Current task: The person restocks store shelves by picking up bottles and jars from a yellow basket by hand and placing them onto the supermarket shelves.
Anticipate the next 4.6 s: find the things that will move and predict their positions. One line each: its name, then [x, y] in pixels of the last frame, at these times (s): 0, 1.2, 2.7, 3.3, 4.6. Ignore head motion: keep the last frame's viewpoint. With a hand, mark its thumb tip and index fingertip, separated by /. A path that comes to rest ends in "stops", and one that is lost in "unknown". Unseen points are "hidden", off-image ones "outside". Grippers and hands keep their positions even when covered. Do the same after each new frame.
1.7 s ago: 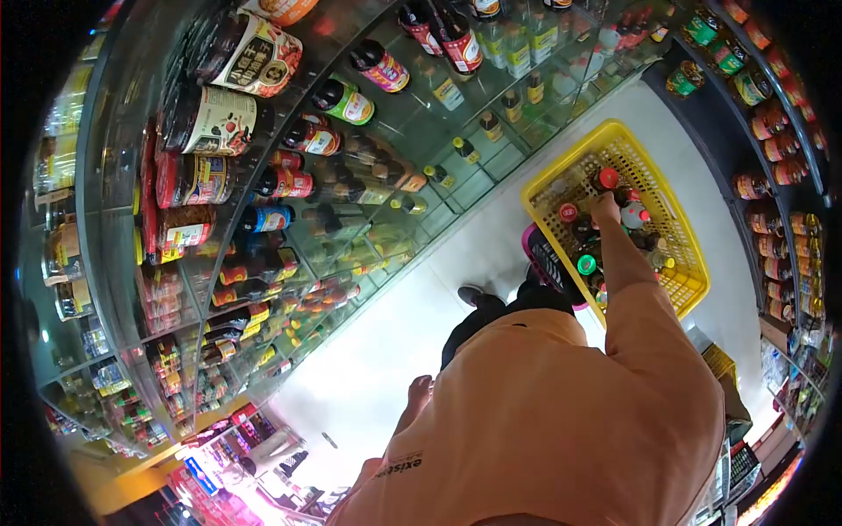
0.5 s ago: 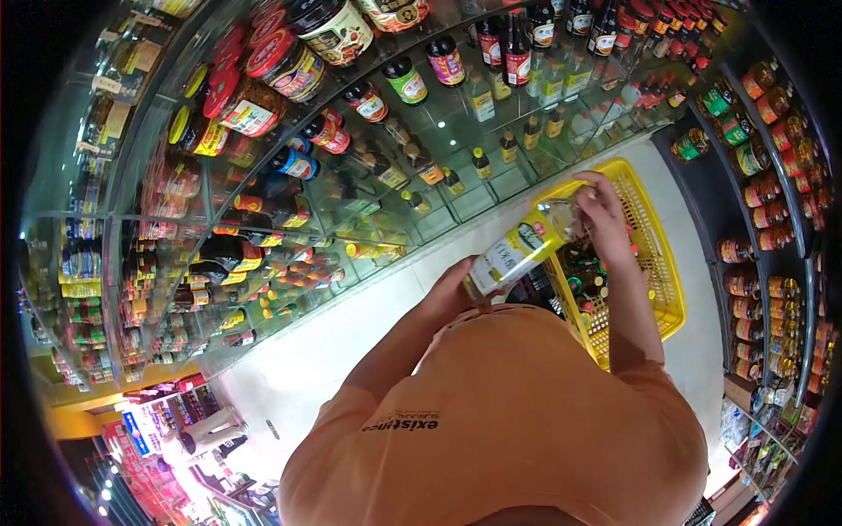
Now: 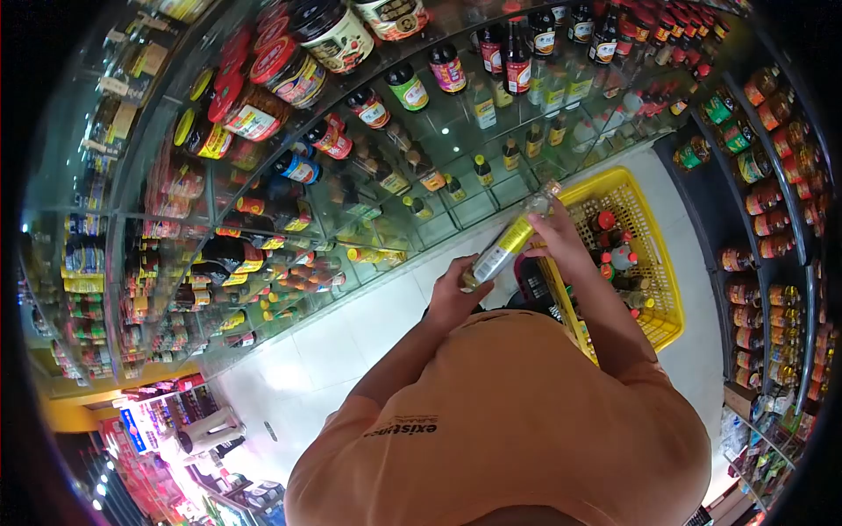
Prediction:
clear bottle with yellow-green label: [508, 242] [589, 113] hidden hidden hidden
dark sauce bottle with red label: hidden hidden hidden [618, 233] [426, 302]
left hand: [490, 284]/[475, 256] [479, 146]/[470, 119] [477, 152]/[471, 123] [478, 150]/[474, 123] [374, 329]/[412, 322]
right hand: [529, 219]/[541, 200] [582, 117]/[600, 105] [587, 142]/[597, 135] [618, 233]/[627, 233] [467, 249]/[465, 238]

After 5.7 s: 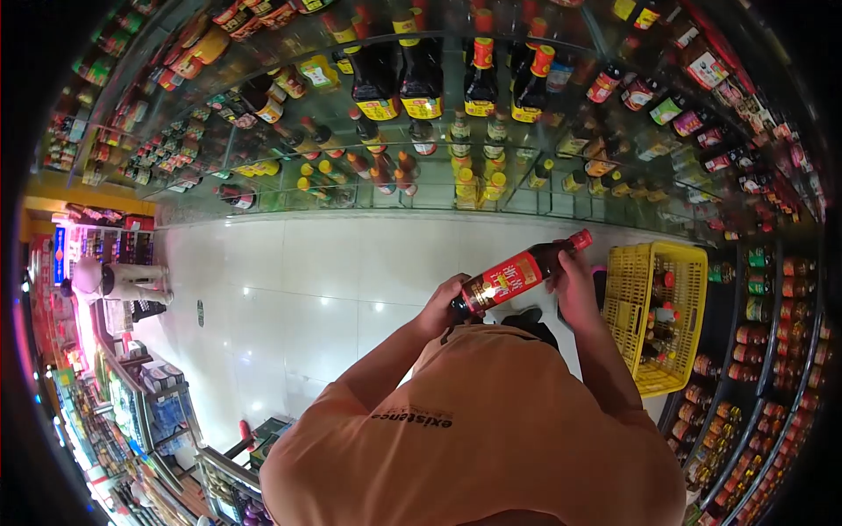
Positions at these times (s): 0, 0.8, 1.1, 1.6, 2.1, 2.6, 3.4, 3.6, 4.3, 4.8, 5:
yellow plastic basket: [654, 316] [654, 316] [654, 316] [654, 316] [652, 315] [640, 303] [665, 314] [665, 311] [649, 315] stops
black and pink basket trolley: [599, 287] [599, 287] [599, 287] [599, 287] [658, 310] [643, 301] [666, 309] stops
dark sauce bottle with red label: [516, 275] [635, 420] [641, 477] [630, 480] [641, 483] [669, 456] [723, 385] [742, 354] [775, 238] [771, 222] [770, 219]
left hand: [454, 281]/[478, 289] [612, 417]/[615, 408] [623, 472]/[636, 458] [658, 429]/[660, 424] [675, 369]/[670, 363] [667, 360]/[662, 357] [723, 331]/[716, 335] [729, 314]/[722, 316] [727, 332]/[723, 337] [736, 335]/[732, 340] [736, 335]/[733, 339]
right hand: [564, 253]/[557, 246] [664, 427]/[657, 418] [655, 485]/[654, 480] [630, 477]/[632, 478] [641, 478]/[640, 479] [668, 453]/[668, 455] [723, 383]/[723, 383] [742, 352]/[742, 352] [775, 238]/[776, 236] [772, 217]/[774, 212] [772, 213]/[774, 208]

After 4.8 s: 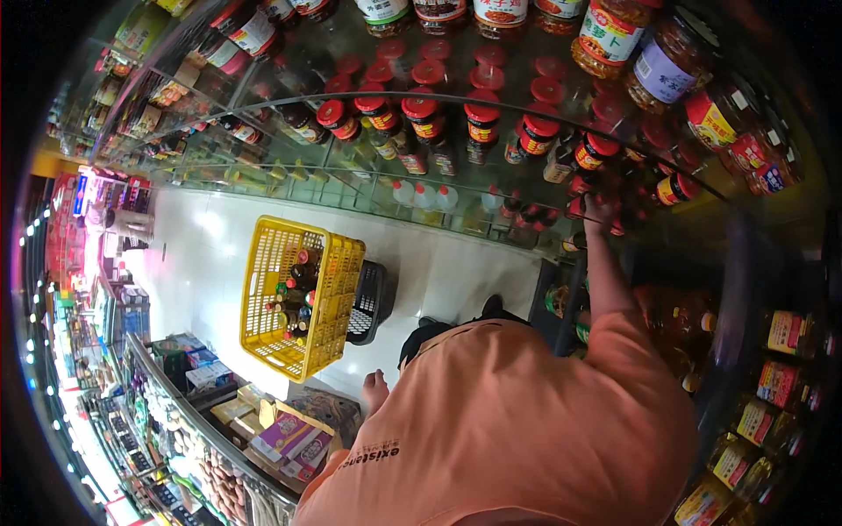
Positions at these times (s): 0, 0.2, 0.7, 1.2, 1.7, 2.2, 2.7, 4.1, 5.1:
dark vinegar bottle with brown label and gold cap: hidden hidden hidden [307, 319] [270, 312] [237, 299] [287, 259] [448, 190] [459, 165]
left hand: [378, 370]/[381, 376] [375, 369]/[379, 375] [309, 335]/[309, 338] [309, 323]/[301, 319] [262, 319]/[262, 315] [203, 297]/[208, 289] [265, 241]/[277, 233] [345, 301]/[338, 288] [332, 348]/[327, 343]
right hand: [587, 194]/[603, 187] [587, 187]/[605, 178] [564, 236]/[573, 232] [477, 333]/[479, 330] [429, 311]/[433, 307] [258, 282]/[261, 277] [304, 288]/[314, 267] [443, 202]/[454, 186] [457, 158]/[466, 149]

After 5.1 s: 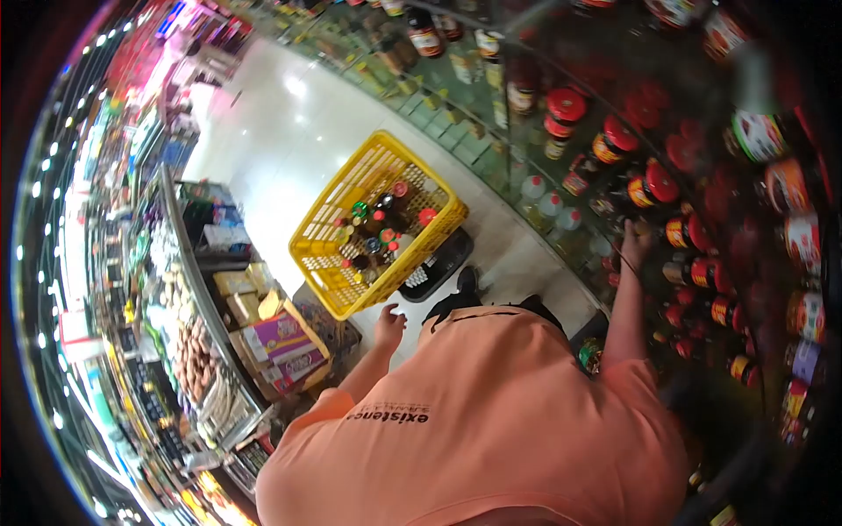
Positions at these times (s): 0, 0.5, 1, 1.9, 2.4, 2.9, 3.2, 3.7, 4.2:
white vinegar bottle with red cap: [401, 243] [401, 243] [395, 242] [378, 235] [443, 300] [570, 386] [565, 375] [553, 313] [578, 248]
left hand: [402, 316]/[397, 305] [371, 270]/[365, 262] [391, 248]/[387, 236] [375, 236]/[369, 234] [459, 295]/[440, 292] [536, 403]/[551, 362] [532, 391]/[542, 358] [445, 321]/[442, 311] [383, 369]/[381, 369]
right hand: [627, 220]/[637, 216] [630, 214]/[644, 218] [609, 254]/[615, 251] [486, 314]/[495, 309] [443, 321]/[456, 305] [597, 395]/[599, 387] [603, 384]/[598, 378] [555, 309]/[554, 315] [577, 253]/[578, 255]

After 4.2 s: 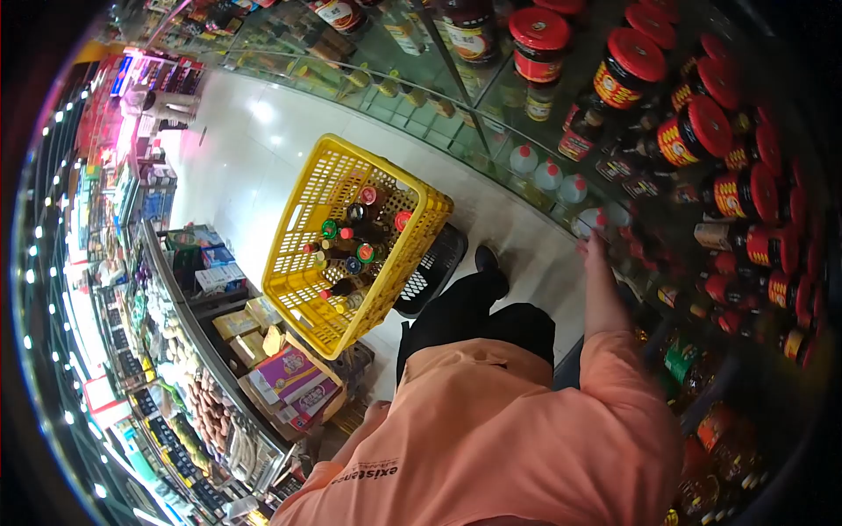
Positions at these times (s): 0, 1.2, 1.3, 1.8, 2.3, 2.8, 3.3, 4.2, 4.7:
yellow plastic basket: [355, 246] [338, 257] [339, 254] [344, 245] stops
black and pink basket trolley: [432, 271] [415, 301] [413, 300] [420, 278] stops
clear bottle with yellow cap: [350, 301] [350, 301] [350, 301] [344, 305] [302, 317] [273, 423] [331, 416] [348, 347] [516, 159]
left hand: [390, 403]/[389, 401] [338, 363]/[332, 361] [325, 342]/[315, 338] [346, 319]/[340, 300] [291, 324]/[289, 317] [247, 412]/[251, 399] [306, 436]/[306, 394] [303, 355]/[296, 321] [305, 343]/[304, 334]
right hand: [590, 229]/[590, 230] [585, 372]/[585, 369] [598, 383]/[598, 380] [530, 391]/[535, 383] [489, 369]/[493, 363] [329, 422]/[321, 395] [321, 435]/[334, 405] [342, 365]/[357, 342] [502, 165]/[524, 153]

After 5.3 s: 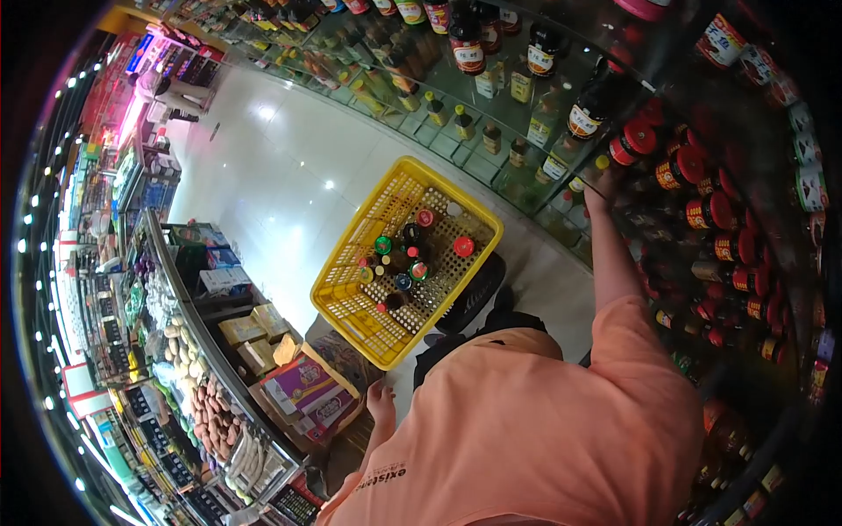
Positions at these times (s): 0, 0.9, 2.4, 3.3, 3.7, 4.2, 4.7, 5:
dark vinegar bottle with red cap and white-red label: [391, 302] [389, 298] [379, 343] [489, 369] [502, 379] [535, 294] [447, 310] [416, 350]
left hand: [386, 387]/[382, 382] [385, 307]/[369, 290] [317, 352]/[328, 334] [518, 424]/[520, 405] [525, 426]/[530, 409] [420, 365]/[417, 351] [367, 379]/[366, 372] [347, 395]/[349, 392]
right hand: [587, 166]/[603, 154] [550, 351]/[553, 342] [402, 396]/[394, 357] [495, 412]/[507, 380] [504, 426]/[509, 401] [518, 337]/[541, 310] [414, 344]/[423, 317] [378, 375]/[387, 349]

